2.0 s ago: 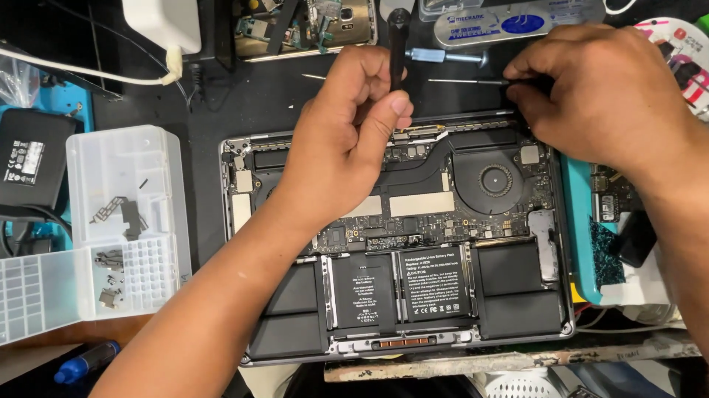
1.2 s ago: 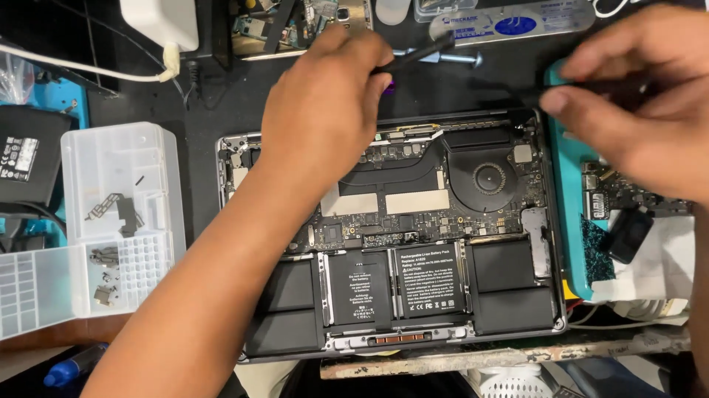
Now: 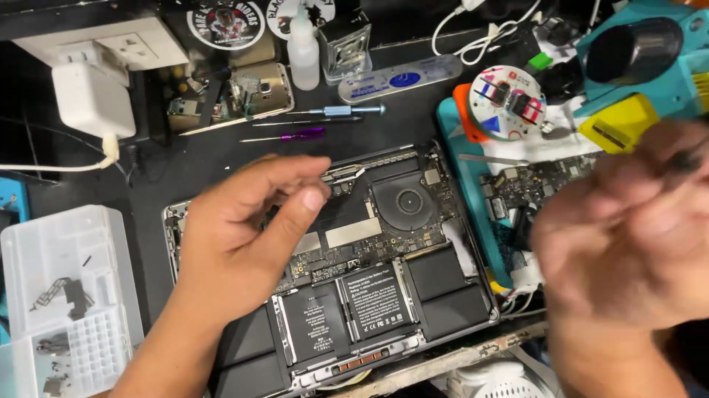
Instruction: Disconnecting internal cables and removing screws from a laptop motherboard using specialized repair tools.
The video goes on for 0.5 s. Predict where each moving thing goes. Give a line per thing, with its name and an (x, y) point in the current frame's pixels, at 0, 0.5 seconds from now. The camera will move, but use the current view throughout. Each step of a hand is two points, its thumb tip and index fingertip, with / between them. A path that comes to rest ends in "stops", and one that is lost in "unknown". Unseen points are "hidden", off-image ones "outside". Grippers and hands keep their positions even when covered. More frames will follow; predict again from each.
black precision screwdriver: (670, 177) (515, 182)
left hand: (315, 198)/(322, 165) (288, 194)/(305, 170)
right hand: (633, 218)/(676, 170) (576, 168)/(587, 175)

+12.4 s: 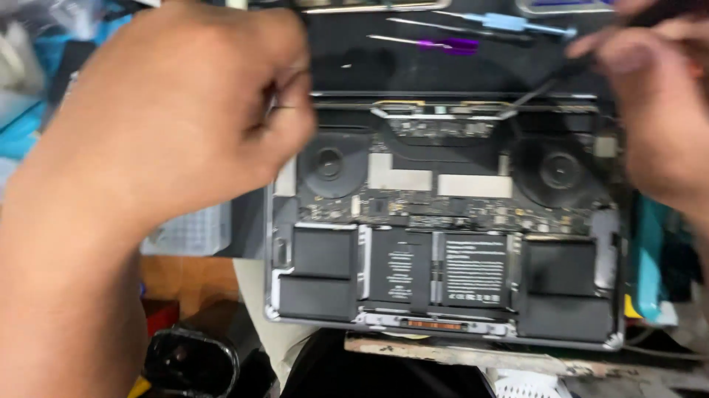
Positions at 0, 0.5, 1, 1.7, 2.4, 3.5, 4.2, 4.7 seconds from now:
black precision screwdriver: (593, 57) (581, 56) (570, 55) (519, 58) (465, 50) (437, 57) (519, 69) hidden
black screwdriver with silver-ringed cap: hidden hidden hidden hidden outside outside (609, 60) (537, 48)
left hand: (276, 102)/(263, 106) (101, 236)/(105, 243) (263, 154)/(253, 169) (503, 90)/(495, 80) (438, 75)/(444, 51) (416, 70)/(423, 49) (493, 79)/(520, 60) (498, 93)/(488, 84)

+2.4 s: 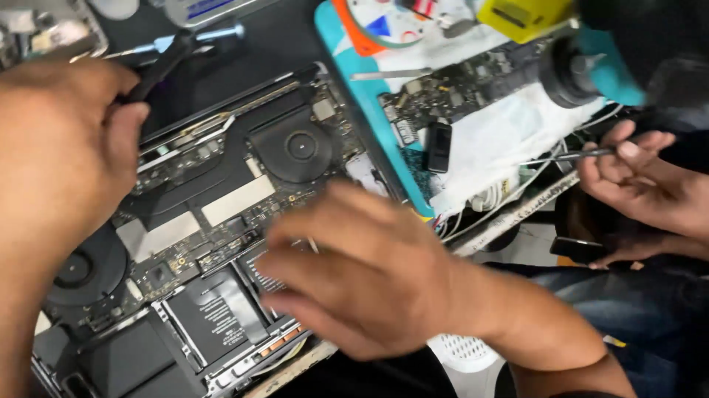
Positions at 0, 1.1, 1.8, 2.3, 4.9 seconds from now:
black precision screwdriver: (153, 75) (149, 89) (147, 87) hidden hidden
black screwdriver with silver-ringed cap: (578, 155) (542, 204) (201, 51) (157, 60) hidden
left hand: (142, 110)/(132, 85) (135, 111)/(128, 88) (128, 108)/(147, 78) (159, 114)/(128, 114) (202, 134)/(165, 116)
right hand: (272, 299)/(271, 263) (563, 195)/(540, 198) (188, 88)/outside (123, 81)/(117, 18) unknown

